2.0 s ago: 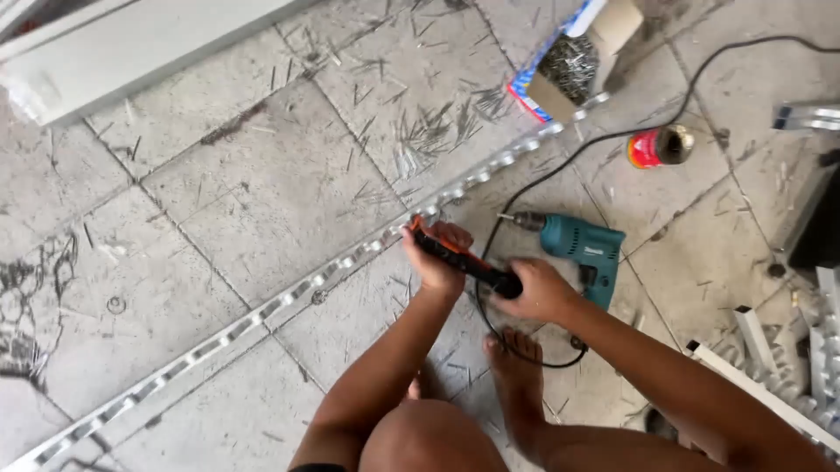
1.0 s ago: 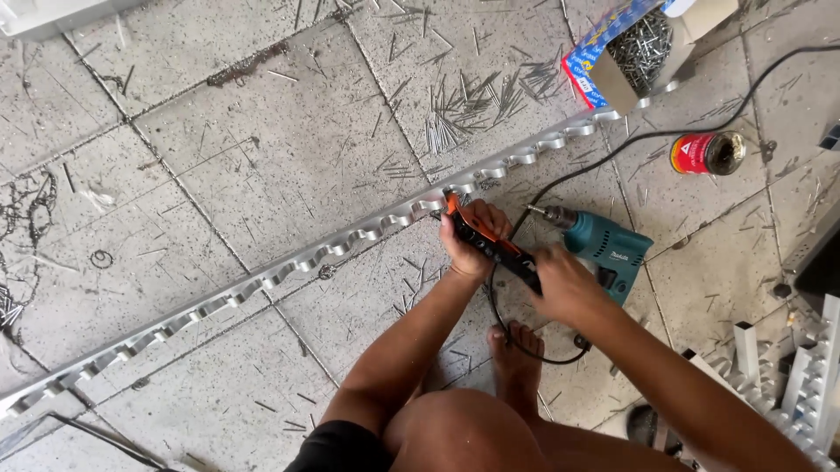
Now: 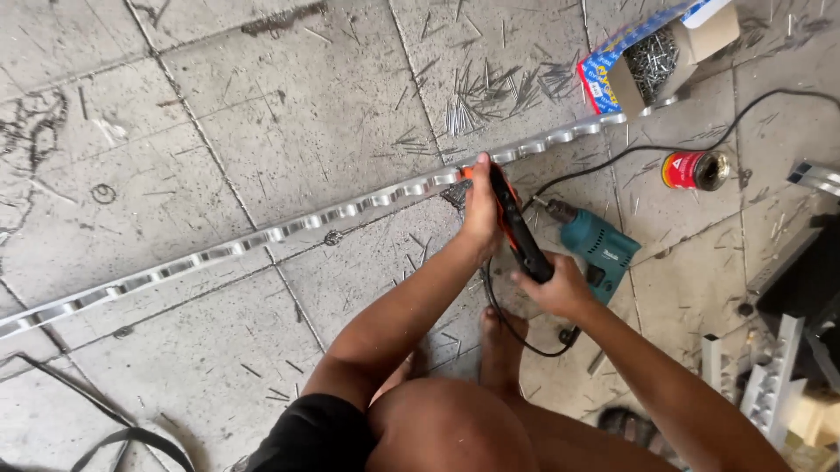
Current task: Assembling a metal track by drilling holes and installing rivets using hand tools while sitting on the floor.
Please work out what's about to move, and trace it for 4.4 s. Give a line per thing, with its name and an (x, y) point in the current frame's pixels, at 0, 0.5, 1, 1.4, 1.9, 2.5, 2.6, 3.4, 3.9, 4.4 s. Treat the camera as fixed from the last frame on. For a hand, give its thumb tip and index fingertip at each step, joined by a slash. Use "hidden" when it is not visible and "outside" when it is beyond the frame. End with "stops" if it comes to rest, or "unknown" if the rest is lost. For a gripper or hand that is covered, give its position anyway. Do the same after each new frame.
orange and black hand riveter: (508, 216) (527, 212) (553, 226) (481, 197) (510, 220) (538, 243) (478, 224) (500, 255) (491, 261) (510, 289)
long aluminium track with wavy strip: (361, 206) (403, 194) (438, 208) (366, 193) (413, 199) (456, 205) (369, 203) (409, 205) (414, 232) (428, 250)
left hand: (485, 153)/(506, 182) (326, 339)/(338, 323) (401, 384)/(368, 339) (359, 407)/(291, 370) outside outside (389, 416)/(396, 402) (424, 180)/(455, 192) (434, 205)/(470, 218) (435, 221)/(467, 230)
right hand: (510, 266)/(538, 278) (566, 268)/(561, 268) (565, 214)/(606, 247) (531, 238)/(546, 236) unknown

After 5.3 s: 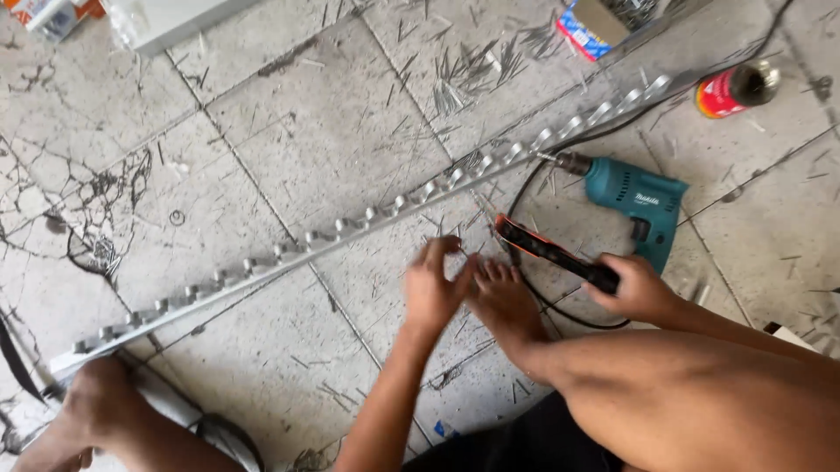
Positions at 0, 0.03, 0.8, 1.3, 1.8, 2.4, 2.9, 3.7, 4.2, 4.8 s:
orange and black hand riveter: (554, 254) (560, 259) (580, 278) stops
teal electric drill: (637, 197) (637, 197) (639, 191) (705, 176) (576, 151) (547, 141) (518, 115) (520, 132) (522, 135) (514, 143)
long aluminium track with wavy strip: (400, 206) (400, 206) (416, 193) (394, 206) (388, 208) (392, 204) (388, 207) stops
left hand: (482, 252)/(465, 240) (468, 246)/(452, 234) (441, 199)/(428, 183) (451, 194)/(433, 176) (449, 188)/(437, 170) (451, 186)/(441, 166) (450, 188)/(437, 168) (453, 185)/(437, 163) (453, 185)/(436, 164) (439, 187)/(432, 163)
right hand: (552, 286)/(558, 280) (527, 295)/(533, 289) (465, 296)/(471, 286) (454, 281)/(469, 269) (424, 276)/(466, 253) (415, 285)/(463, 258) (425, 278)/(464, 258) (440, 281)/(467, 254) stops

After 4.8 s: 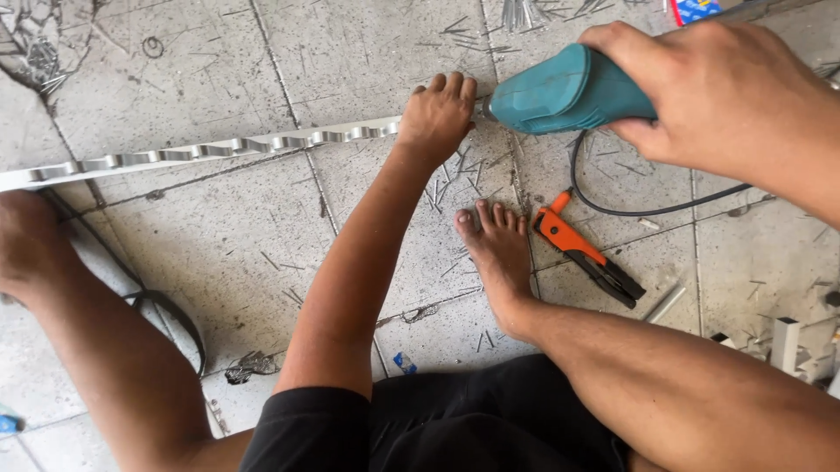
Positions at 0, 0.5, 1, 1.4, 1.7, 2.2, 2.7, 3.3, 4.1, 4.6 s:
teal electric drill: (571, 92) (553, 102) (550, 107) (542, 108) (543, 103) (545, 101) (534, 111) (557, 93) (732, 147) (692, 180)
long aluminium track with wavy strip: (398, 127) (395, 129) (396, 130) (394, 129) (394, 130) (393, 130) (393, 131) (390, 132) (400, 124) (437, 99)
left hand: (464, 119)/(465, 89) (450, 120)/(460, 93) (448, 120)/(460, 95) (450, 116)/(459, 95) (452, 116)/(460, 94) (451, 116)/(460, 93) (459, 116)/(461, 93) (456, 118)/(460, 90) (458, 116)/(467, 86) (522, 184)/(513, 139)
right hand: (463, 216)/(482, 195) (462, 214)/(481, 197) (460, 213)/(482, 198) (460, 215)/(481, 198) (461, 216)/(480, 198) (461, 215)/(481, 198) (460, 214)/(481, 198) (462, 216)/(481, 197) (464, 224)/(476, 203) (699, 210)/(713, 200)

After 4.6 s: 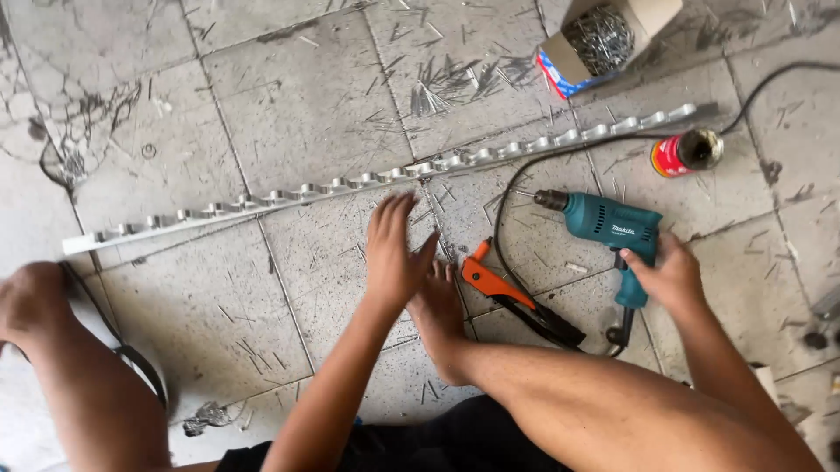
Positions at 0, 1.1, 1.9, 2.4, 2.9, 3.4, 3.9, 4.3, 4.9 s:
orange and black hand riveter: (514, 299) (540, 306) (687, 386) (766, 429) outside (521, 256) (428, 337) (425, 368) (466, 364)
left hand: (432, 234)/(414, 198) (374, 380)/(362, 365) (336, 375)/(327, 365) (318, 397)/(314, 384) (494, 384)/(484, 345) (451, 347)/(461, 351) (449, 334)/(443, 319) (460, 374)/(435, 367) (492, 381)/(473, 371)
right hand: (625, 251)/(641, 241) (413, 342)/(403, 272) (656, 297)/(674, 269) (746, 432)/(750, 431) outside (524, 262)/(516, 250) (440, 358)/(426, 343) (593, 46)/(596, 39) (609, 69)/(603, 63)

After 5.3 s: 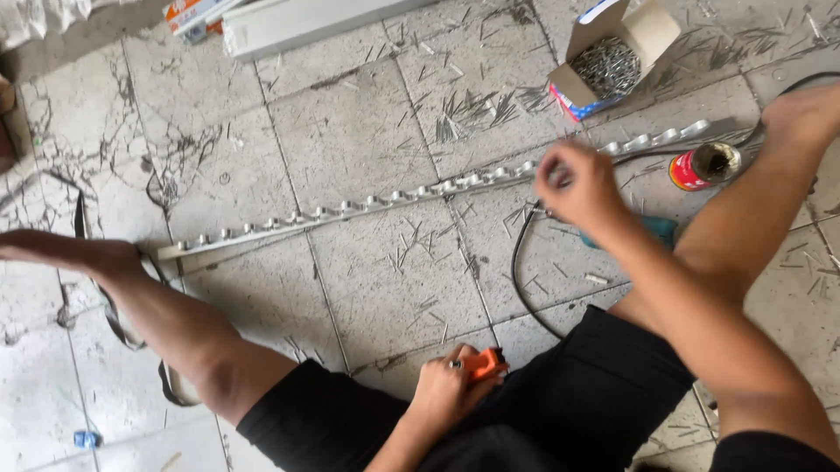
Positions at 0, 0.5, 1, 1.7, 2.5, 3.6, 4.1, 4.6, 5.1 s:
orange and black hand riveter: (482, 366) (504, 396) (520, 424) (393, 294) (410, 263) (473, 248) (465, 188) (473, 195) (520, 221)
small silver rivet: hidden (468, 425) outside (334, 273) (362, 230) hidden (430, 197) (441, 164) (474, 179)
left hand: (502, 380)/(495, 365) (513, 414)/(493, 392) (529, 427)/(496, 412) (394, 295)/(381, 297) (414, 273)/(400, 251) (485, 245)/(469, 245) (461, 190)/(443, 187) (470, 203)/(452, 202) (476, 226)/(464, 200)
right hand: (538, 172)/(540, 175) (490, 431)/(472, 423) outside (355, 287)/(333, 271) (389, 256)/(358, 230) (442, 216)/(429, 199) (466, 255)/(476, 258) (429, 273)/(423, 250) (532, 248)/(527, 273)

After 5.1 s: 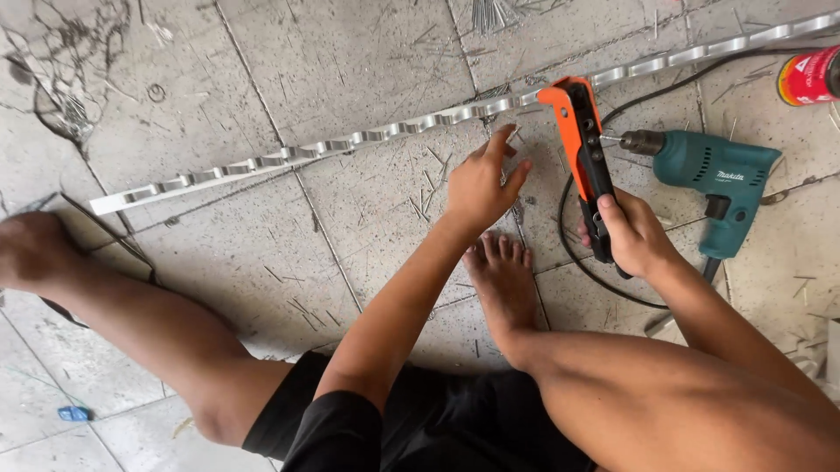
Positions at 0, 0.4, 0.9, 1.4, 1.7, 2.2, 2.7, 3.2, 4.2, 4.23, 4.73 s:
orange and black hand riveter: (585, 160) (570, 156) (569, 156) (542, 182) (538, 178) (545, 178) (544, 185) (544, 176) (539, 170) (539, 169) (544, 179)
long aluminium track with wavy strip: (466, 114) (466, 114) (455, 121) (441, 145) (436, 152) (433, 148) (429, 150) (433, 146) (423, 147) (423, 146) (414, 152)
small silver rivet: (525, 98) (509, 107) hidden hidden hidden hidden hidden hidden hidden hidden hidden
left hand: (527, 166)/(510, 128) (509, 167)/(495, 117) (513, 171)/(495, 131) (507, 127)/(533, 150) (508, 128)/(539, 148) (505, 122)/(540, 142) (493, 129)/(528, 144) (508, 122)/(539, 140) (496, 118)/(536, 137) stops
right hand: (601, 197)/(587, 226) (590, 188)/(582, 226) (565, 211)/(579, 223) (575, 227)/(585, 238) (550, 235)/(582, 240) (556, 251)/(576, 243) (594, 227)/(588, 193) (579, 215)/(606, 235) (552, 228)/(576, 235) (551, 229)/(576, 234) (541, 249)/(563, 241)

